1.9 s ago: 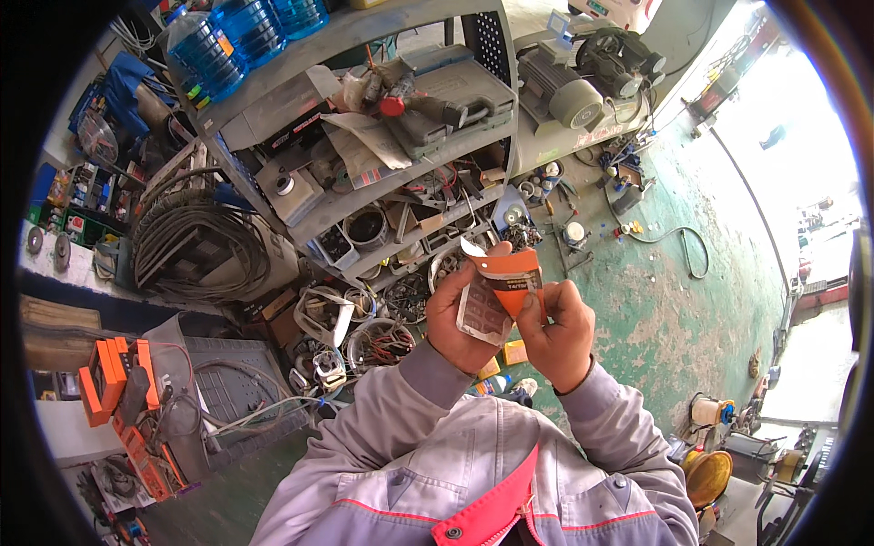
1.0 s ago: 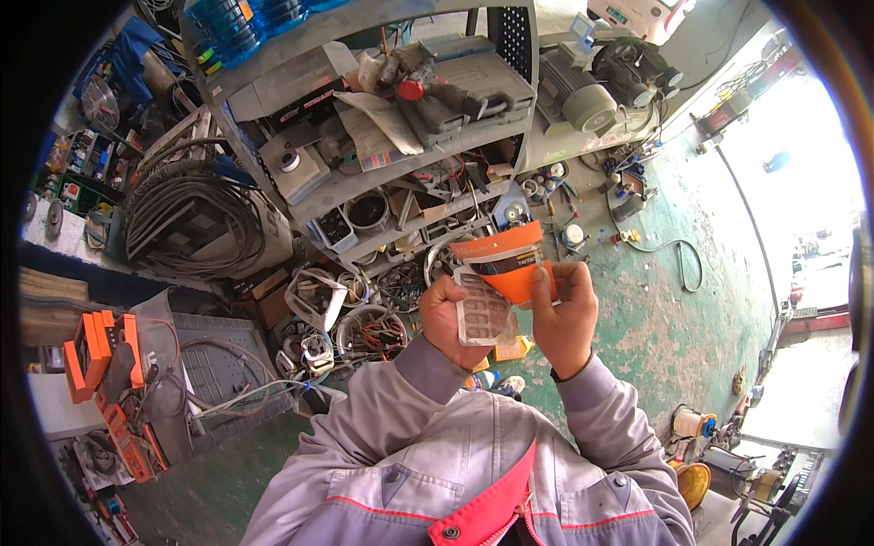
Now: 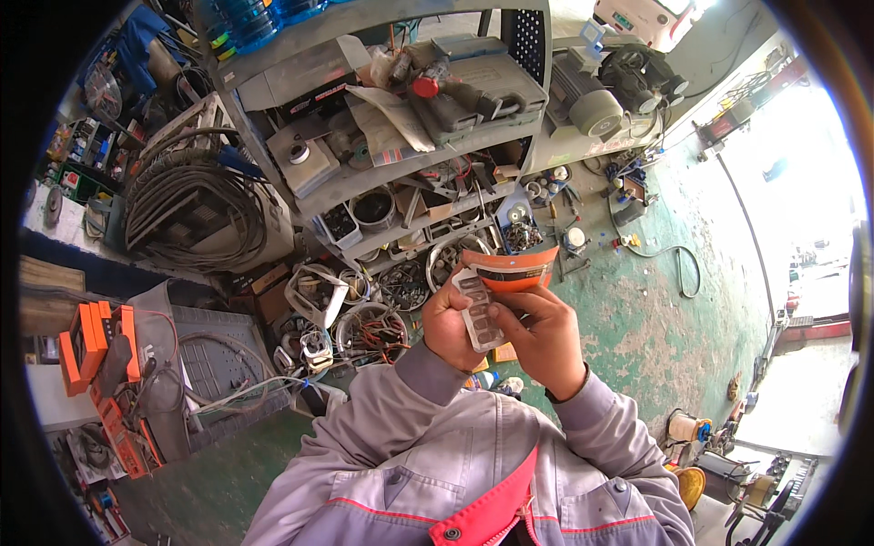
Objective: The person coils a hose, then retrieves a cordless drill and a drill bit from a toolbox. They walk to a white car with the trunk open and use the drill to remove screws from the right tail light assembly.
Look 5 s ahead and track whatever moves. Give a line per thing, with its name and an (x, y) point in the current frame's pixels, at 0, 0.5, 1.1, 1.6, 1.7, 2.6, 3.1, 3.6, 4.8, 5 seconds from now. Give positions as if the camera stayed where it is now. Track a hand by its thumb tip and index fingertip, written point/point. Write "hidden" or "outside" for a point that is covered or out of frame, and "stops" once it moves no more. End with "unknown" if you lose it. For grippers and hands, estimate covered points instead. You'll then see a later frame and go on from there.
orange card and clear blister pack of bits: (497, 283) (499, 285) (488, 285) (483, 292) (485, 290) (488, 296) (478, 294) (453, 292) (517, 263) (517, 264)
left hand: (464, 298)/(490, 259) (470, 301)/(487, 260) (460, 294)/(478, 262) (449, 296)/(483, 261) (448, 295)/(484, 261) (464, 276)/(489, 262) (453, 273)/(485, 264) (448, 261)/(474, 247) (475, 261)/(491, 253) (475, 262)/(491, 255)
right hand: (495, 311)/(499, 296) (494, 312)/(497, 302) (490, 311)/(490, 296) (490, 320)/(492, 299) (487, 323)/(494, 296) (496, 318)/(520, 260) (508, 320)/(498, 280) (485, 324)/(467, 280) (535, 264)/(516, 258) (534, 266)/(514, 259)

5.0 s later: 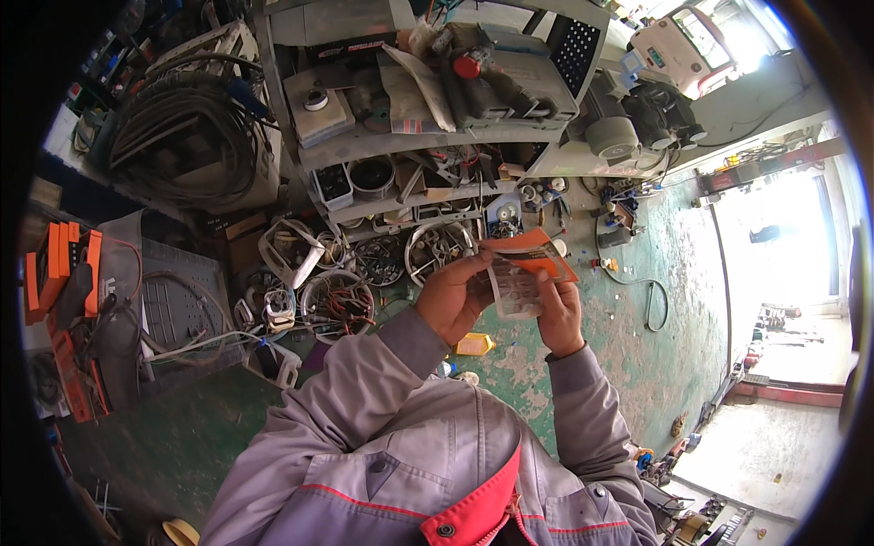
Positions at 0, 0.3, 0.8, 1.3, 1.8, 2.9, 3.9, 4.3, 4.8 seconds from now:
orange card and clear blister pack of bits: (526, 266) (500, 270) (484, 285) (482, 291) (501, 286) (467, 280) (356, 76) (359, 74) (350, 67)
bunch of small metal bits: hidden hidden hidden hidden hidden hidden (282, 350) (286, 337) (321, 222)
left hand: (484, 255)/(501, 252) (481, 262)/(496, 259) (480, 279)/(488, 276) (480, 280)/(487, 277) (483, 284)/(492, 274) (437, 261)/(467, 268) (266, 339)/(284, 326) (270, 326)/(289, 315) (285, 219)/(320, 200)
right hand: (543, 272)/(523, 260) (518, 288)/(515, 264) (493, 312)/(497, 282) (494, 304)/(496, 281) (501, 297)/(496, 288) (484, 307)/(480, 279) (374, 77)/(365, 80) (387, 71)/(382, 86) (351, 203)/(348, 188)

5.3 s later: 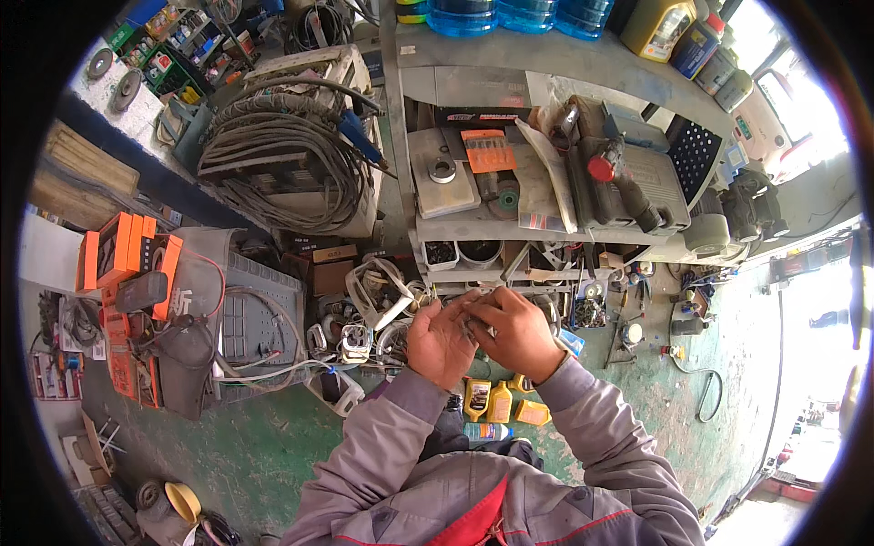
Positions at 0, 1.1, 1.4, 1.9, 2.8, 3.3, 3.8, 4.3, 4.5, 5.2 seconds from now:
orange card and clear blister pack of bits: (488, 150) (477, 140) (460, 142) (468, 148) (476, 146) (518, 152) (480, 147) (480, 147) (480, 147) hidden
red and black cordless drill: (606, 161) (606, 161) (606, 161) (606, 161) (606, 161) (606, 161) (608, 164) (656, 253) (639, 420) (643, 532)
bunch of small metal bits: (464, 325) (382, 418) (385, 415) (386, 419) (386, 421) (388, 417) (392, 410) (443, 398) (508, 390) (703, 478)
left hand: (433, 301)/(475, 294) (362, 403)/(380, 395) (365, 400)/(384, 391) (364, 400)/(382, 393) (365, 403)/(383, 397) (368, 397)/(386, 391) (375, 390)/(393, 385) (436, 379)/(451, 374) (501, 374)/(520, 371) (710, 464)/(710, 474)
right hand: (476, 328)/(474, 314) (498, 140)/(496, 145) (488, 141)/(484, 144) (511, 145)/(509, 150) (504, 146)/(498, 146) (541, 153)/(535, 151) (604, 183)/(627, 169) (638, 288)/(666, 266) (624, 432)/(645, 420) (636, 533)/(638, 535)

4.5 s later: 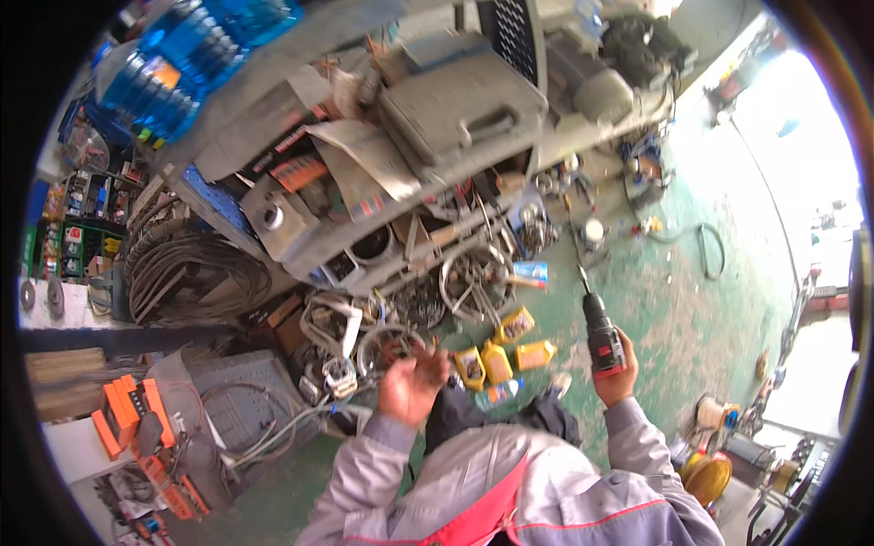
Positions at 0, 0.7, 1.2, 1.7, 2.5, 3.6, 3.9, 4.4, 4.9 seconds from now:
red and black cordless drill: (602, 336) (691, 428) (687, 436) (738, 387) (794, 293) hidden hidden (808, 182) (810, 172)
bunch of small metal bits: (425, 374) (723, 357) (748, 290) (794, 261) (808, 191) (803, 142) (803, 138) (801, 129) (801, 125)
left hand: (410, 363)/(428, 351) (724, 338)/(729, 348) (748, 277)/(752, 284) (794, 255)/(795, 257) (807, 187)/(809, 188) (802, 139)/(803, 141) (802, 135)/(803, 136) (800, 127)/(801, 128) (800, 123)/(801, 124)
right hand: (592, 355)/(610, 332) (685, 433)/(690, 432) (687, 425)/(685, 427) (738, 372)/(734, 377) (792, 287)/(792, 292) (801, 210)/(801, 212) (802, 192)/(802, 195) (807, 181)/(807, 183) (803, 173)/(803, 175)

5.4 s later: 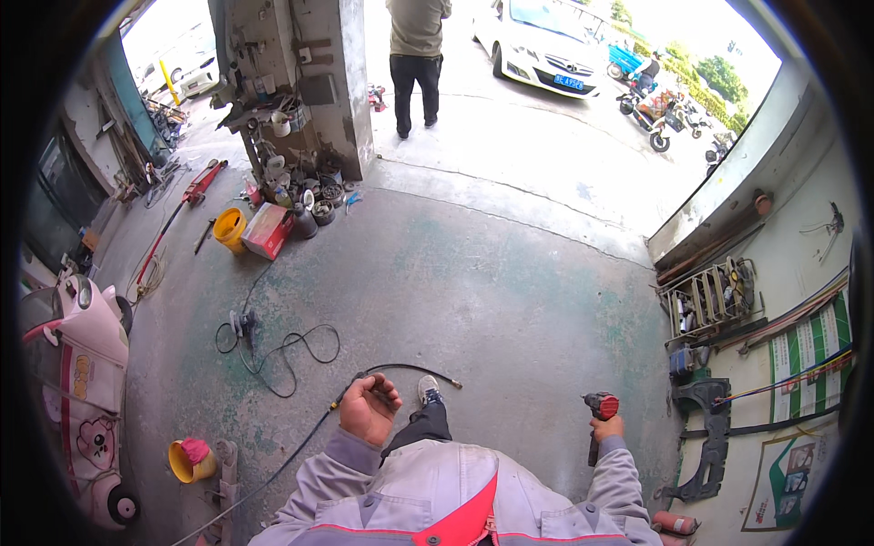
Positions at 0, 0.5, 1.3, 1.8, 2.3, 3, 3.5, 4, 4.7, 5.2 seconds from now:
red and black cordless drill: (602, 405) (592, 277) (563, 159) (553, 112) (545, 84) (516, 57) (501, 45) (488, 39) (475, 33) (471, 26)
bunch of small metal bits: (380, 400) (425, 191) (467, 75) (476, 57) (480, 44) (472, 31) (460, 21) (449, 16) (440, 7) (440, 4)
left hand: (367, 378)/(377, 377) (418, 180)/(425, 179) (462, 71)/(466, 71) (471, 53)/(474, 54) (476, 42)/(480, 42) (468, 29)/(471, 29) (457, 20)/(459, 20) (446, 15)/(448, 15) (437, 7)/(439, 7) (438, 4)/(439, 4)
right hand: (590, 425)/(594, 425) (557, 366)/(564, 372) (561, 164)/(566, 168) (547, 139)/(550, 143) (541, 86)/(543, 88) (521, 70)/(523, 73) (501, 46)/(503, 48) (485, 43)/(487, 45) (475, 33)/(477, 34) (470, 31)/(471, 32)

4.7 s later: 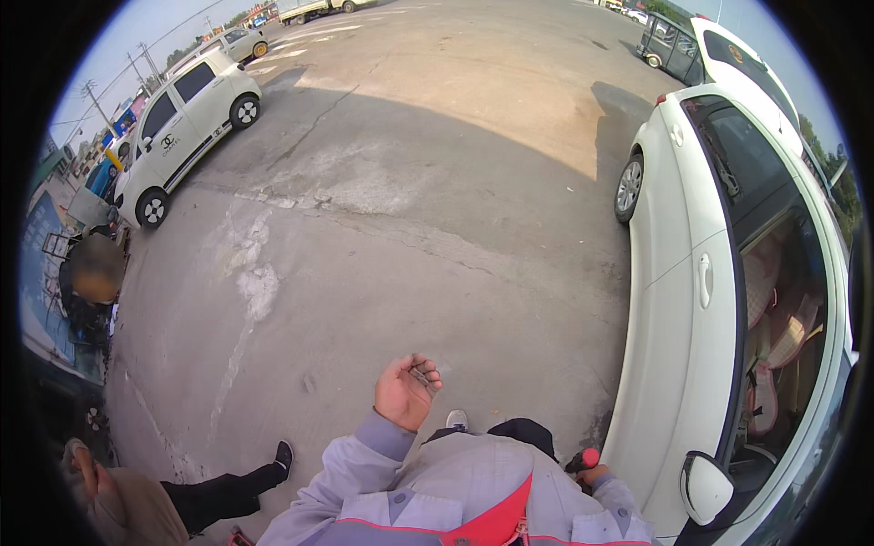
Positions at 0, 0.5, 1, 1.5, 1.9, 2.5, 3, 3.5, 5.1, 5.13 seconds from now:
red and black cordless drill: (584, 460) (622, 314) (628, 208) (628, 156) (626, 129) (635, 100) (660, 104) (665, 100) (670, 109) (669, 109)
bunch of small metal bits: (421, 378) (505, 181) (540, 107) (552, 74) (568, 58) (594, 52) (633, 63) (682, 94) hidden hidden
left hand: (408, 360)/(421, 361) (494, 169)/(503, 171) (534, 101)/(540, 102) (548, 70)/(552, 71) (565, 55)/(568, 56) (595, 50)/(596, 51) (635, 62)/(636, 64) (686, 95)/(685, 96) (674, 112)/(672, 111) (674, 112)/(672, 111)
right hand: (577, 477)/(584, 477) (592, 383)/(596, 386) (623, 215)/(627, 220) (607, 201)/(610, 209) (621, 130)/(627, 136) (629, 98)/(634, 103) (654, 100)/(658, 105) (661, 97)/(664, 99) (671, 109)/(666, 108) (671, 109)/(666, 108)

